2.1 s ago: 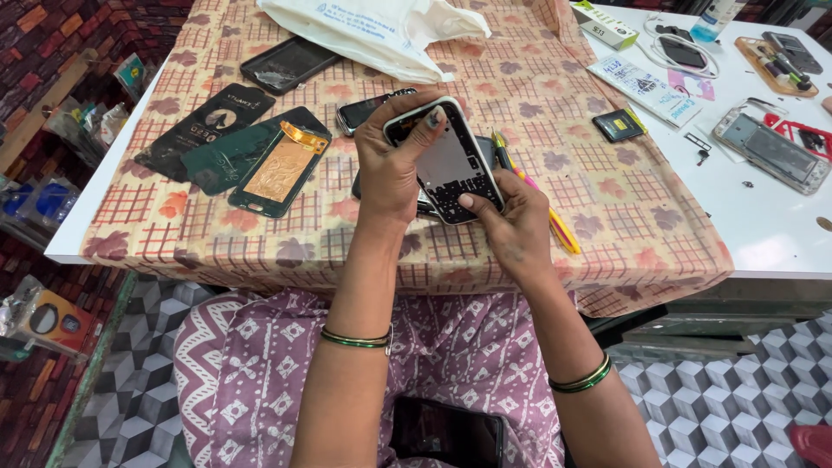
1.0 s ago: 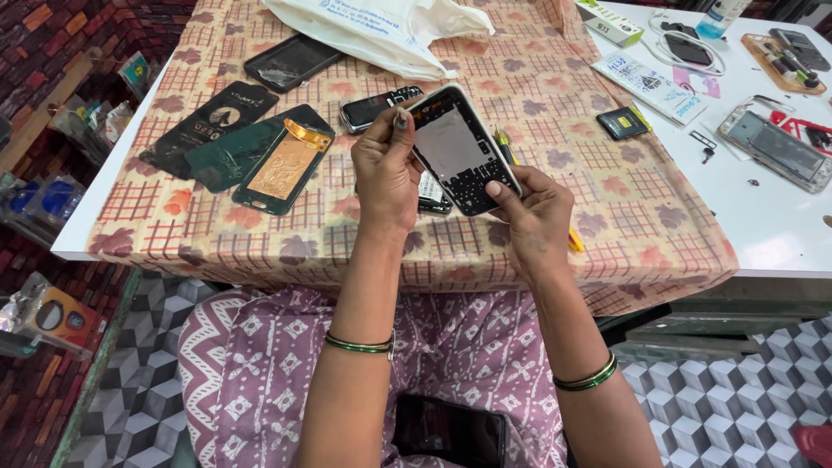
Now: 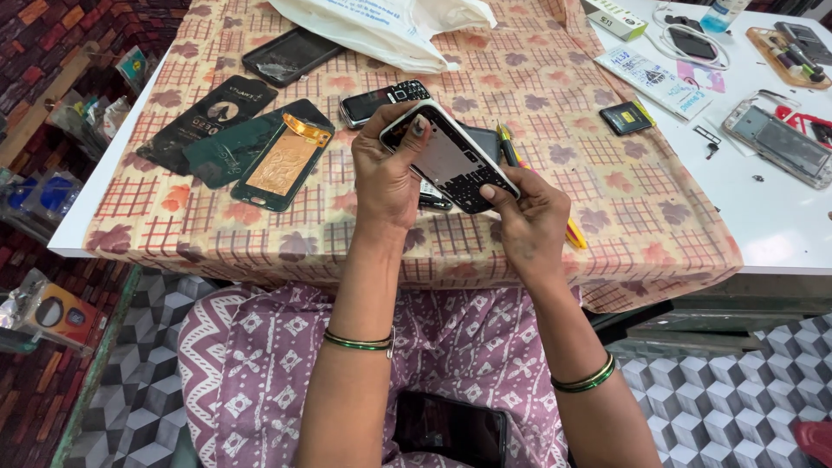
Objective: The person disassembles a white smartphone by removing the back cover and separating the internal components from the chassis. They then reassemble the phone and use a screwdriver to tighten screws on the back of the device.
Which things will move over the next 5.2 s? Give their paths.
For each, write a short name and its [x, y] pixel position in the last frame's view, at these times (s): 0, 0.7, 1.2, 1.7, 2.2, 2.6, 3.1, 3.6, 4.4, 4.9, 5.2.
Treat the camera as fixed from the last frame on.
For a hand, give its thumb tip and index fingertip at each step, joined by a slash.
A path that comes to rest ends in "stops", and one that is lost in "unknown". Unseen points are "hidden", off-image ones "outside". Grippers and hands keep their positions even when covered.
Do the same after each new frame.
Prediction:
white smartphone housing frame: [450, 155] [443, 154] [439, 152] [437, 155] [425, 158] [424, 166] [429, 168] [453, 151] [454, 152] [460, 152] [463, 158]
black smartphone inner chassis with circuit board: [449, 157] [440, 158] [437, 155] [436, 157] [425, 157] [424, 165] [430, 166] [442, 149] [443, 150] [450, 154] [452, 157]
left hand: [426, 125]/[419, 110] [425, 126]/[414, 106] [430, 120]/[416, 97] [427, 114]/[415, 96] [406, 112]/[394, 73] [405, 121]/[406, 90] [405, 121]/[413, 98] [431, 115]/[412, 122] [432, 116]/[410, 123] [439, 124]/[417, 130] [446, 121]/[423, 131]
right hand: [486, 187]/[489, 169] [473, 169]/[479, 155] [476, 155]/[478, 152] [471, 153]/[472, 150] [469, 168]/[477, 144] [465, 213]/[460, 193] [474, 199]/[467, 189] [507, 173]/[507, 161] [510, 173]/[507, 158] [505, 179]/[511, 164] [511, 173]/[511, 159]

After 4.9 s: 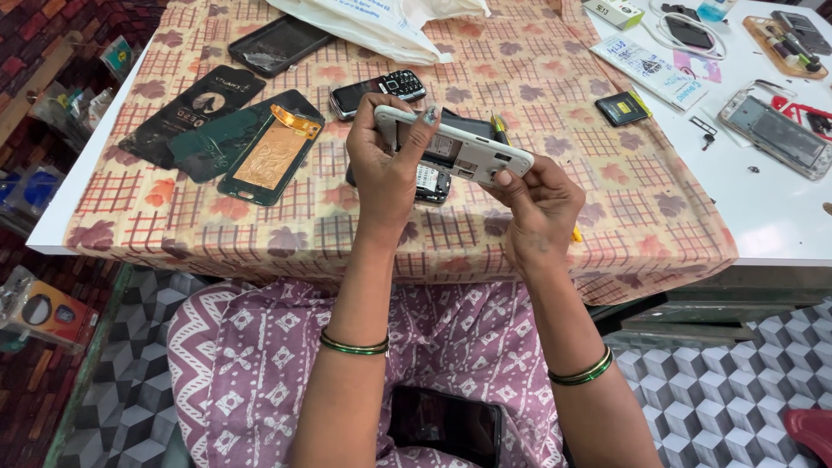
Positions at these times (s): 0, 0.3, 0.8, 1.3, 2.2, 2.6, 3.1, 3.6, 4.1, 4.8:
white smartphone housing frame: [454, 144] [457, 151] [459, 139] [424, 160] [449, 132] [460, 120] [462, 118] [462, 125] [423, 162] [427, 163]
black smartphone inner chassis with circuit board: [443, 147] [446, 149] [451, 143] [424, 157] [438, 127] [449, 115] [453, 113] [453, 122] [423, 161] [425, 164]
left hand: [432, 116]/[410, 122] [439, 112]/[416, 122] [435, 110]/[397, 89] [381, 146]/[423, 112] [431, 159]/[400, 125] [466, 166]/[380, 115] [467, 167]/[381, 116] [461, 170]/[379, 113] [383, 151]/[422, 117] [370, 159]/[427, 119]
right hand: [500, 171]/[505, 156] [506, 165]/[506, 151] [503, 170]/[511, 152] [452, 214]/[459, 180] [487, 186]/[491, 161] [509, 172]/[505, 151] [512, 171]/[511, 145] [507, 181]/[514, 165] [465, 216]/[467, 185] [468, 222]/[458, 184]

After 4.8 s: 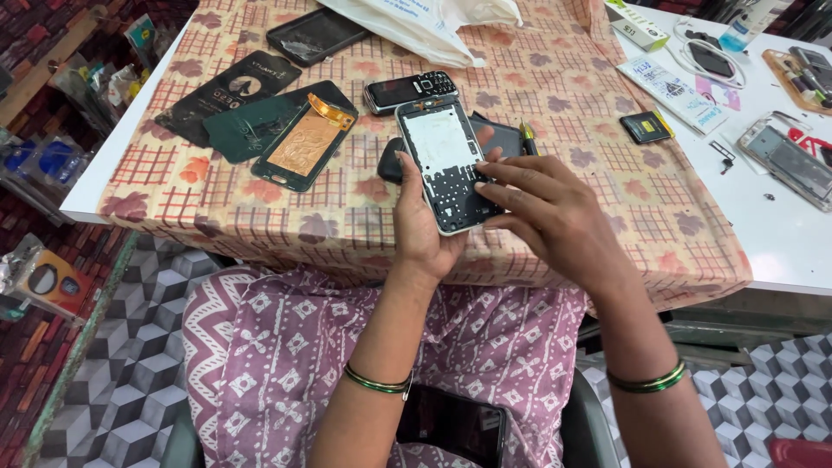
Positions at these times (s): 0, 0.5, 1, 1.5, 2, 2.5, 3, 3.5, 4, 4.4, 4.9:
black smartphone inner chassis with circuit board: [449, 164] [460, 168] [464, 170] [472, 143] [487, 137] [621, 121] [571, 136] [554, 152] [544, 161] [545, 166] [540, 173]
left hand: [394, 154]/[453, 120] [407, 152]/[463, 136] [413, 152]/[474, 138] [415, 151]/[459, 148] [412, 155]/[457, 142] [410, 151]/[467, 140] [399, 150]/[459, 136] [388, 154]/[448, 133] [409, 156]/[450, 134] stops
right hand: [486, 224]/[481, 186] [478, 232]/[467, 180] [478, 235]/[468, 176] [505, 196]/[502, 170] [537, 173]/[534, 149] [702, 147]/[684, 141] [650, 153]/[633, 138] [634, 161]/[618, 160] [620, 173]/[603, 170] [616, 184]/[610, 161] [597, 208]/[591, 182]

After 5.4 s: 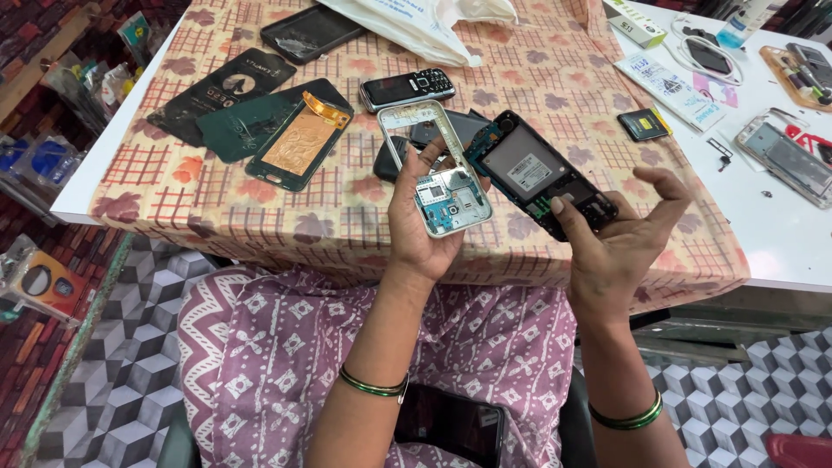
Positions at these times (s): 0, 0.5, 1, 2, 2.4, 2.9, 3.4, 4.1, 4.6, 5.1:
white smartphone housing frame: [434, 168] [437, 168] [440, 168] [440, 164] [435, 157] [435, 157] [436, 166] [440, 164] [405, 166] [407, 169]
black smartphone inner chassis with circuit board: [538, 175] [560, 169] [500, 154] [490, 167] [463, 195] [460, 196] [530, 165] [531, 147] [497, 141] [517, 148]
left hand: [405, 151]/[446, 138] [385, 157]/[452, 136] [390, 155]/[454, 132] [400, 156]/[458, 134] [401, 157]/[457, 130] [408, 158]/[456, 131] [385, 158]/[447, 127] [388, 160]/[450, 123] [356, 170]/[403, 124] [358, 171]/[403, 130]
right hand: [560, 206]/[615, 185] [584, 196]/[602, 192] [535, 179]/[547, 160] [524, 190]/[506, 161] [504, 205]/[489, 171] [504, 199]/[496, 180] [563, 196]/[577, 188] [550, 167]/[564, 165] [524, 169]/[524, 164] [539, 167]/[553, 164]

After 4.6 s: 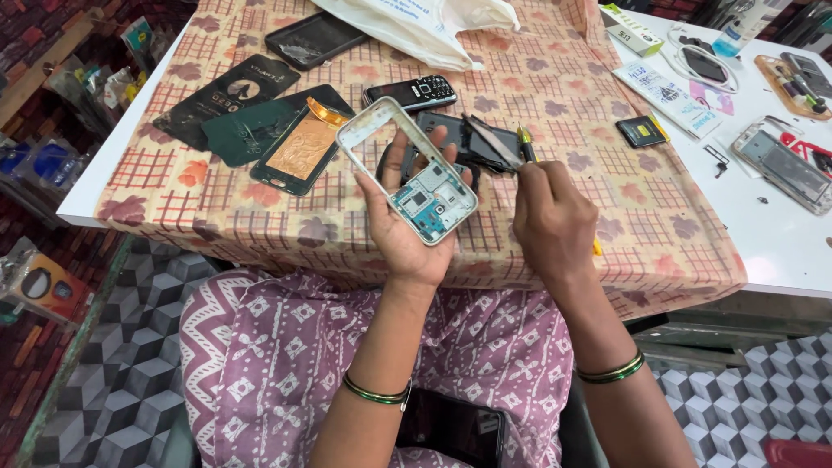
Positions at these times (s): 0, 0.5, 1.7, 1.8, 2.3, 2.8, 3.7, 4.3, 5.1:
white smartphone housing frame: [407, 170] [408, 173] [432, 172] [434, 172] [443, 173] [444, 173] [448, 179] [456, 179] [448, 181]
black smartphone inner chassis with circuit board: [498, 147] [517, 154] [535, 156] [536, 156] [536, 154] [548, 153] [515, 157] [511, 153] [479, 164]
left hand: [358, 175]/[404, 129] [360, 175]/[404, 135] [381, 167]/[437, 130] [382, 166]/[438, 129] [391, 165]/[452, 133] [393, 165]/[454, 134] [403, 166]/[444, 128] [423, 167]/[455, 131] [428, 167]/[454, 131]
right hand: [524, 175]/[524, 170] [539, 172]/[552, 169] [551, 173]/[568, 170] [551, 172]/[568, 171] [552, 171]/[568, 170] [561, 170]/[576, 167] [530, 177]/[546, 176] [523, 176]/[538, 184] [487, 192]/[497, 179]

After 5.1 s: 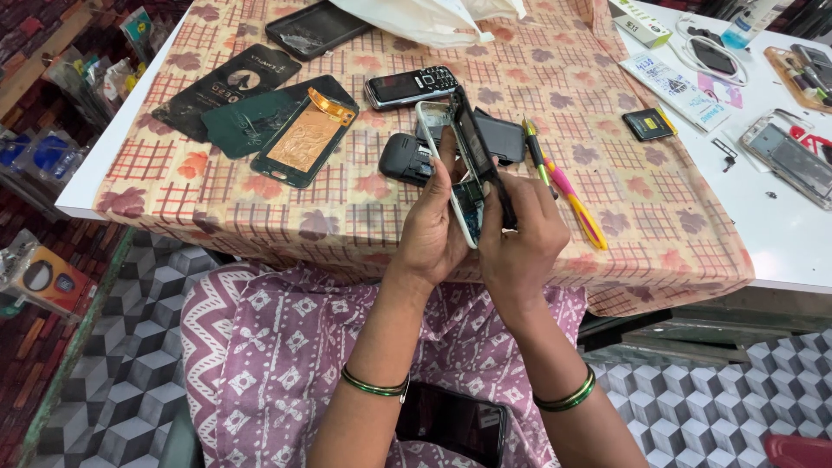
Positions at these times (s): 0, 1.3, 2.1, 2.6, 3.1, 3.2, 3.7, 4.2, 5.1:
white smartphone housing frame: [451, 174] [449, 163] [470, 169] [488, 163] [484, 155] [487, 157] [489, 157] [477, 169] [464, 192]
black smartphone inner chassis with circuit board: [482, 157] [452, 160] [470, 169] [488, 163] [484, 155] [487, 157] [489, 157] [475, 171] [466, 198]
left hand: [431, 160]/[457, 124] [428, 155]/[469, 131] [443, 158]/[494, 134] [490, 185]/[501, 171] [485, 178]/[498, 166] [485, 181]/[498, 168] [488, 182]/[503, 169] [463, 176]/[443, 142] [483, 192]/[484, 164]
right hand: [491, 186]/[501, 173] [454, 206]/[469, 166] [498, 209]/[498, 201] [511, 205]/[514, 191] [499, 216]/[509, 192] [498, 217]/[506, 197] [500, 215]/[508, 198] [514, 214]/[522, 181] [511, 201]/[517, 190]

